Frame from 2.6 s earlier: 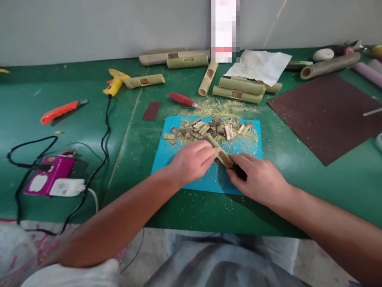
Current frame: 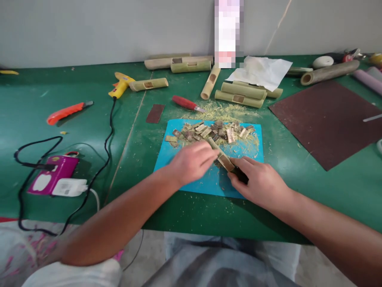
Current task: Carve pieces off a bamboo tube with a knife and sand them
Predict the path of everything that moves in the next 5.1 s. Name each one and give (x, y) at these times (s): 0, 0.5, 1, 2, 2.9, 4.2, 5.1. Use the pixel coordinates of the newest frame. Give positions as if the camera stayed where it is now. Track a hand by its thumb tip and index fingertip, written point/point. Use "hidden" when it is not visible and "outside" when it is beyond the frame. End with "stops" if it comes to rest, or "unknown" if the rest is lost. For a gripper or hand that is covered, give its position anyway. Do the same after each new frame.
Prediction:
small folded piece of dark sandpaper: (209, 158) (206, 158) (199, 147) (204, 152) (201, 150) (201, 146) (197, 148)
left hand: (214, 151)/(215, 152) (213, 151)/(216, 150) (213, 149)/(215, 149) (212, 152)/(216, 148) (210, 148)/(214, 143) (211, 147)/(212, 142) (207, 144)/(212, 141)

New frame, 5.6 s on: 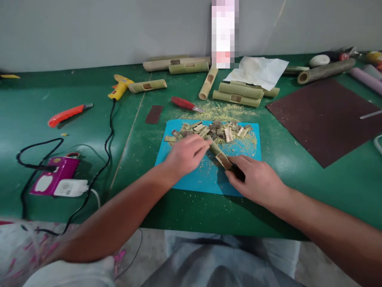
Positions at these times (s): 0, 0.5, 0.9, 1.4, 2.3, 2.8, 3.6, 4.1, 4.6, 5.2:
small folded piece of dark sandpaper: (201, 149) (199, 147) (197, 146) (201, 150) (194, 144) (199, 150) stops
left hand: (211, 148)/(216, 146) (211, 148)/(215, 146) (209, 147)/(214, 145) (211, 147)/(211, 150) (205, 142)/(207, 140) (211, 149)/(214, 148) (211, 148)/(211, 145) (212, 149)/(212, 144) (208, 144)/(211, 142) (211, 148)/(211, 144)

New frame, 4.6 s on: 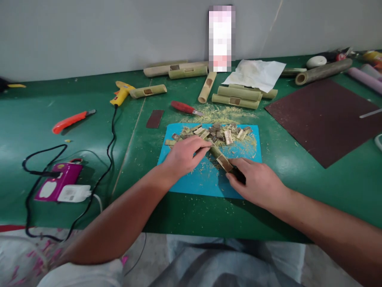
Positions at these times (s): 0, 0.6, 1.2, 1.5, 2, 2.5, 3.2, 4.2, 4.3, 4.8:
small folded piece of dark sandpaper: (200, 150) (202, 152) (201, 152) (203, 155) (206, 160) (205, 155) (196, 146) hidden hidden hidden
left hand: (209, 147)/(212, 145) (212, 151)/(212, 147) (210, 151)/(213, 147) (212, 150)/(214, 151) (214, 151)/(213, 155) (216, 155)/(216, 153) (207, 143)/(209, 143) (215, 152)/(213, 154) (215, 153)/(213, 155) (215, 156)/(216, 156)

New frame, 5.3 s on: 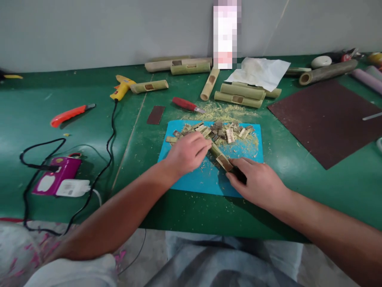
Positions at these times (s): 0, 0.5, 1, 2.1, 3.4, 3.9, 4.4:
small folded piece of dark sandpaper: hidden hidden hidden (206, 153) (203, 149) (198, 143) (198, 143)
left hand: (214, 152)/(215, 154) (213, 151)/(212, 156) (215, 154)/(214, 160) (215, 149)/(218, 145) (211, 147)/(215, 144) (206, 139)/(211, 135) (208, 142)/(210, 140)
right hand: (230, 174)/(228, 169) (230, 175)/(228, 169) (230, 175)/(228, 169) (234, 170)/(231, 165) (234, 170)/(229, 159) stops

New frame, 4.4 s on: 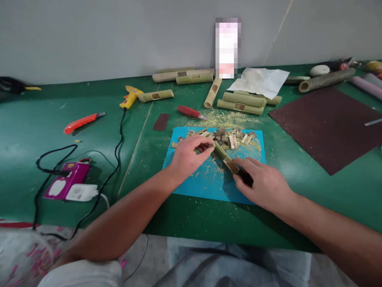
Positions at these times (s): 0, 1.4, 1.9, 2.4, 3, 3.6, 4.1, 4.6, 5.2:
small folded piece of dark sandpaper: (202, 148) (210, 150) (210, 155) (216, 163) (208, 152) (210, 157) (206, 152) hidden hidden
left hand: (212, 147)/(214, 145) (217, 149)/(225, 139) (218, 153)/(219, 148) (222, 155)/(225, 153) (219, 153)/(220, 153) stops

